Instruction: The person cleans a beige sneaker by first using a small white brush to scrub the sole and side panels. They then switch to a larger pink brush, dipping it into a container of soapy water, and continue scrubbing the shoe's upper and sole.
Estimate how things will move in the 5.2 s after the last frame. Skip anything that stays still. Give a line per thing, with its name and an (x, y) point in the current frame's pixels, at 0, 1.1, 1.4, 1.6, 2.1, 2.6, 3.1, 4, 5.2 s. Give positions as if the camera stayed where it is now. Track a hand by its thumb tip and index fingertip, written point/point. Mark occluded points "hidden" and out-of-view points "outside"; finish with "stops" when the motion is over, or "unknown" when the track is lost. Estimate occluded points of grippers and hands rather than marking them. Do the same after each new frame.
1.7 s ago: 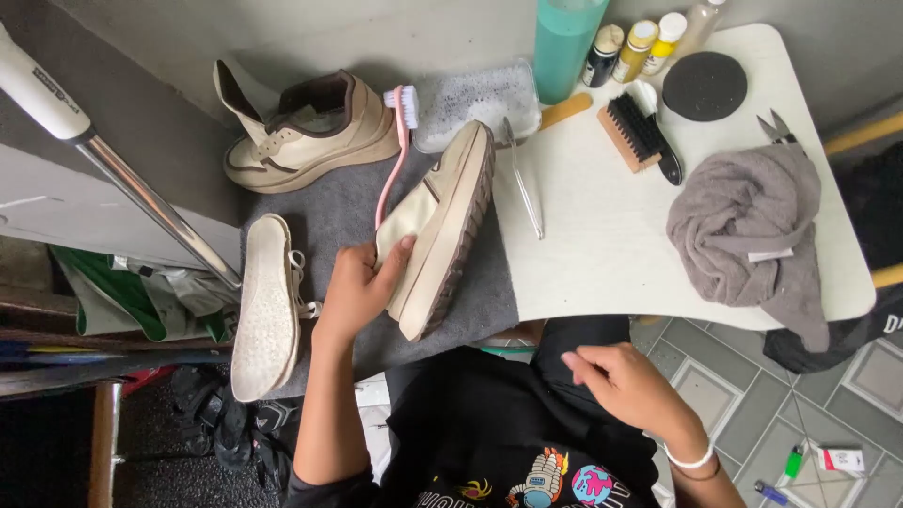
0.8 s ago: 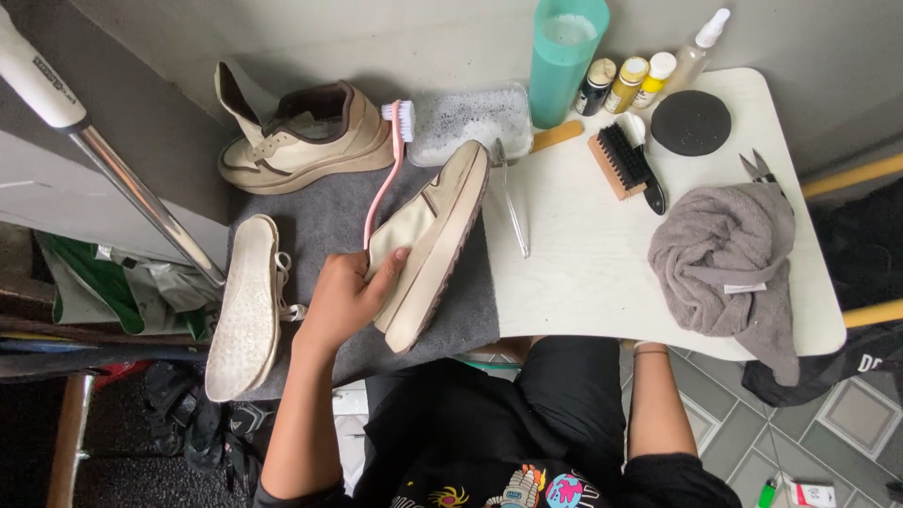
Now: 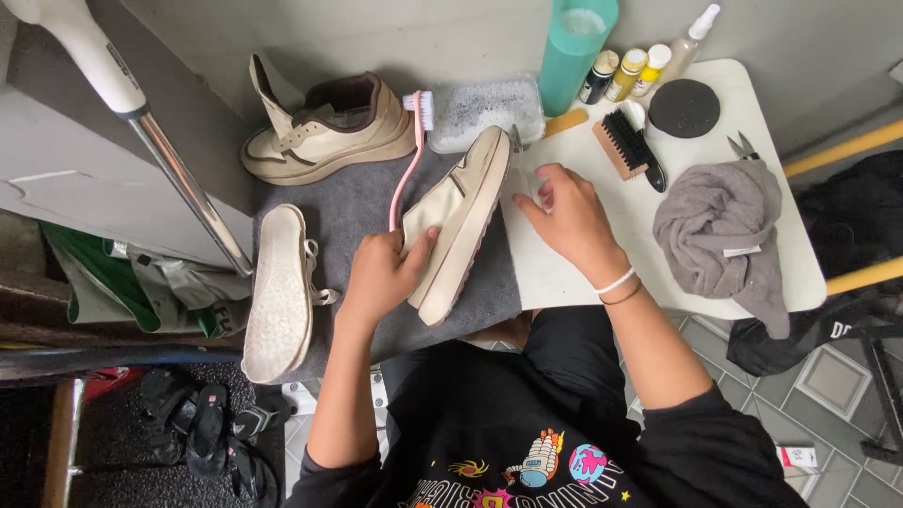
small white toothbrush: (526, 183) (552, 109) (551, 169) (549, 192) (551, 175) (542, 195) (552, 167) (556, 152) (555, 169)
right hand: (521, 199)/(538, 178) (559, 110)/(544, 111) (561, 174)/(543, 161) (559, 198)/(542, 193) (560, 183)/(547, 182) (553, 199)/(537, 202) (562, 174)/(545, 173) (567, 158)/(550, 157) (570, 172)/(555, 175)

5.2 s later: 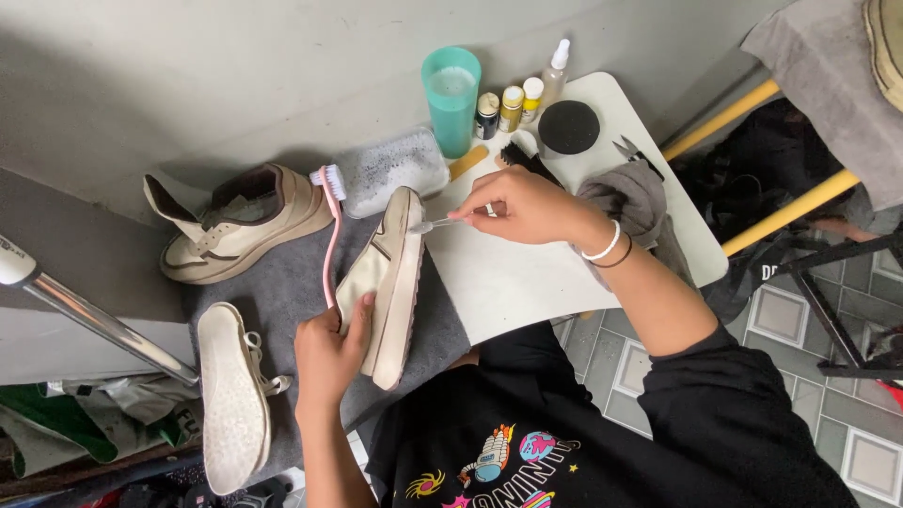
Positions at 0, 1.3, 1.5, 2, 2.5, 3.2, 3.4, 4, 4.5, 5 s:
small white toothbrush: (459, 219) (472, 177) (457, 179) (458, 189) (458, 202) (459, 216) (459, 226) (464, 204) (458, 214) (460, 216)
right hand: (472, 219)/(460, 224) (479, 184)/(462, 177) (472, 186)/(455, 179) (467, 194)/(452, 189) (467, 209)/(453, 208) (469, 224)/(456, 228) (468, 229)/(456, 231) (479, 209)/(462, 211) (466, 220)/(448, 220) (470, 219)/(455, 222)

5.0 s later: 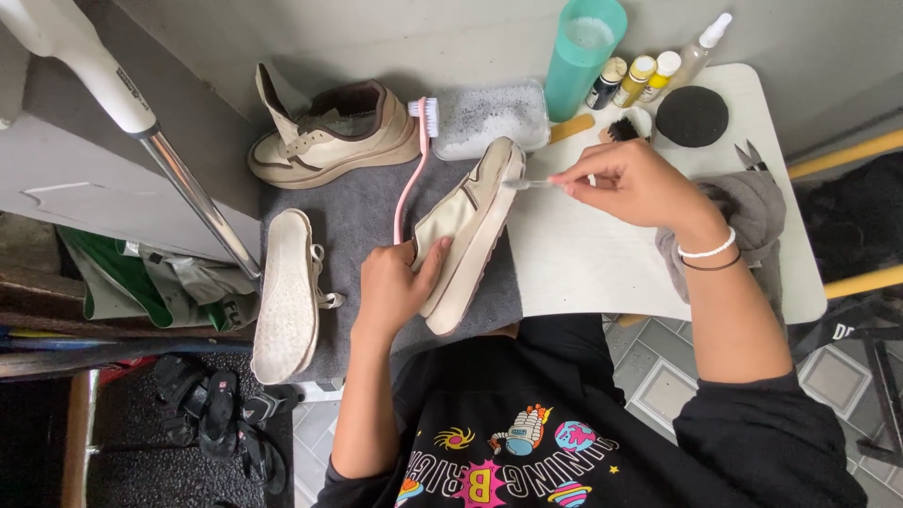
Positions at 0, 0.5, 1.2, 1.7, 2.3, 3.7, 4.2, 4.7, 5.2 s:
small white toothbrush: (560, 182) (564, 173) (568, 178) (552, 219) (551, 218) (528, 269) (531, 273) (542, 263) (548, 247)
right hand: (570, 188)/(554, 187) (576, 179)/(559, 175) (579, 188)/(560, 182) (561, 226)/(543, 221) (560, 226)/(547, 222) (534, 275)/(521, 277) (540, 278)/(525, 280) (547, 271)/(534, 272) (551, 252)/(539, 251)

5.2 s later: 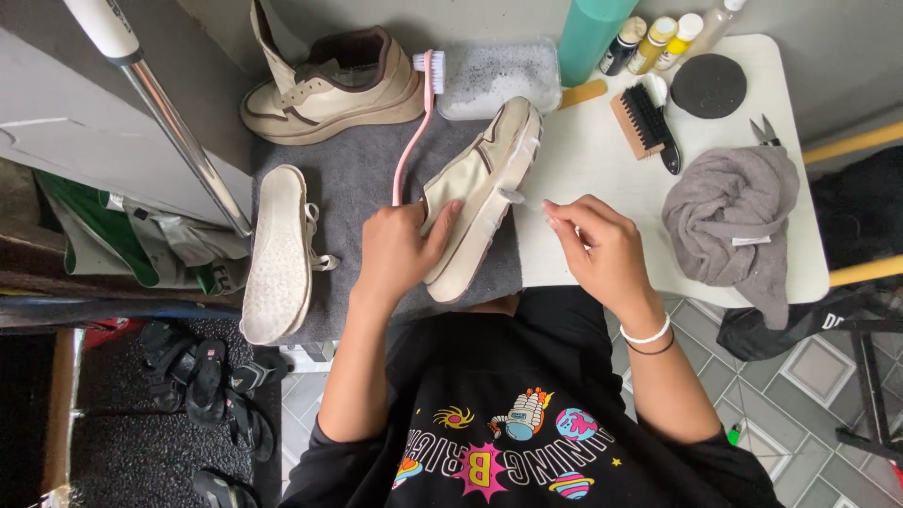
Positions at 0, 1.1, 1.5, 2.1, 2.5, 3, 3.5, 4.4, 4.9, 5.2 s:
small white toothbrush: (553, 212) (568, 209) (555, 223) (576, 189) (604, 142) (591, 129) (589, 160) (534, 257) (605, 171) (604, 134)
left hand: (452, 207)/(419, 246) (456, 206)/(425, 245) (455, 208)/(422, 246) (459, 210)/(427, 249) (457, 209)/(427, 249) (456, 211)/(427, 248) (458, 211)/(428, 249) (467, 215)/(435, 252) stops
right hand: (557, 217)/(544, 216) (575, 215)/(561, 218) (557, 227)/(544, 230) (580, 200)/(567, 198) (608, 157)/(597, 144) (597, 139)/(583, 138) (594, 166)/(581, 174) (537, 265)/(529, 272) (609, 182)/(599, 167) (612, 135)/(597, 136)

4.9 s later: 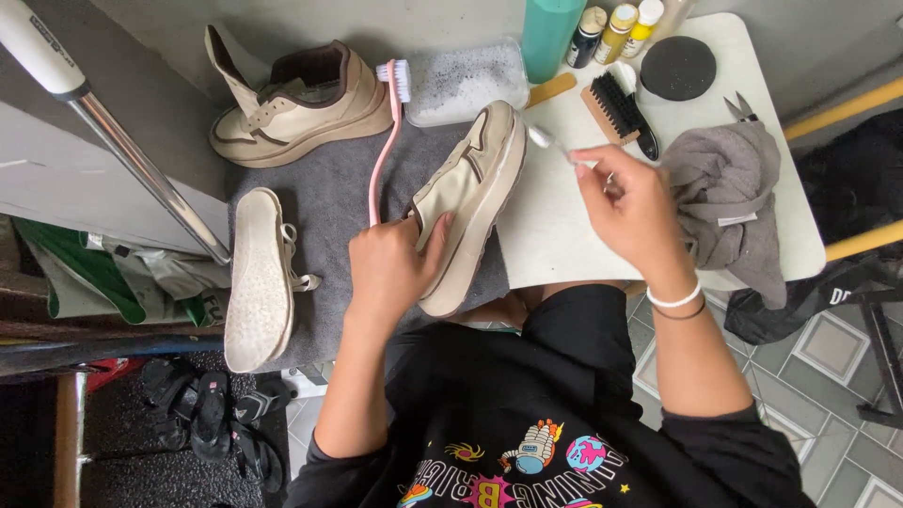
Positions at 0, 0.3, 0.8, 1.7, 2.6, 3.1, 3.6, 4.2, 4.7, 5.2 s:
beige sneaker: (468, 203) (467, 204) (466, 204) (474, 205) (459, 202) (439, 198) (433, 198) stops
small white toothbrush: (577, 161) (572, 124) (566, 137) (553, 197) (537, 237) (537, 135) (527, 139) (517, 136) (511, 149) (498, 170)
left hand: (443, 222)/(415, 260) (444, 223)/(416, 260) (443, 222)/(415, 260) (452, 224)/(425, 258) (431, 220)/(407, 255) (401, 209)/(383, 254) (391, 208)/(376, 253) stops
right hand: (583, 172)/(571, 158) (581, 124)/(566, 127) (574, 139)/(558, 140) (563, 205)/(548, 201) (544, 245)/(522, 234) (540, 141)/(533, 120) (530, 149)/(519, 128) (526, 150)/(512, 131) (521, 168)/(506, 148) (504, 189)/(492, 166)

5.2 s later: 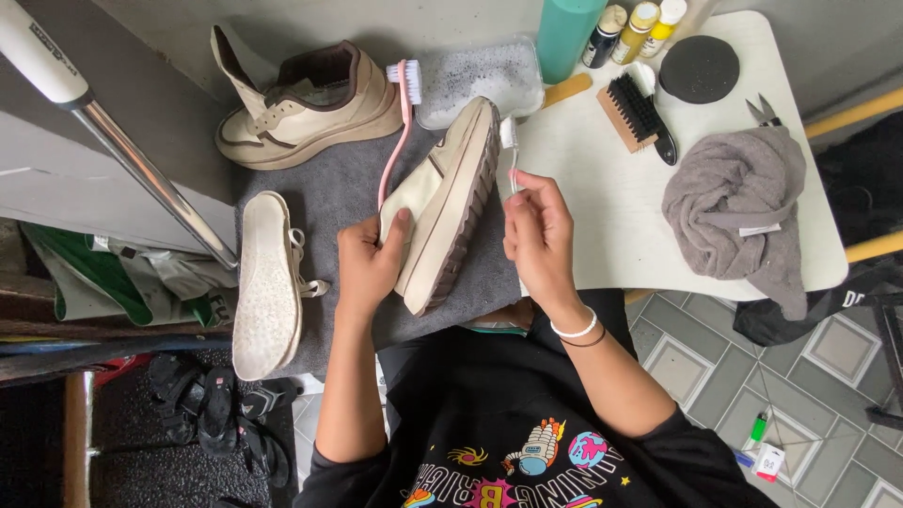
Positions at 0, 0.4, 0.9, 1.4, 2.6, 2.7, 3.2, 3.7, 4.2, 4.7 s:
small white toothbrush: (514, 179) (504, 192) (495, 213) (488, 217) (536, 138) (543, 123) (534, 136) (534, 103) (561, 76) (580, 100)
left hand: (399, 213)/(390, 257) (397, 214)/(388, 258) (397, 214)/(389, 259) (397, 216)/(391, 258) (403, 218)/(393, 261) (403, 219)/(393, 260) (410, 218)/(371, 259) stops
right hand: (520, 199)/(508, 175) (507, 212)/(499, 186) (498, 233)/(490, 209) (492, 238)/(482, 217) (546, 145)/(526, 139) (555, 131)/(536, 120) (544, 146)/(533, 144) (545, 106)/(532, 108) (571, 88)/(555, 80) (594, 107)/(571, 89)

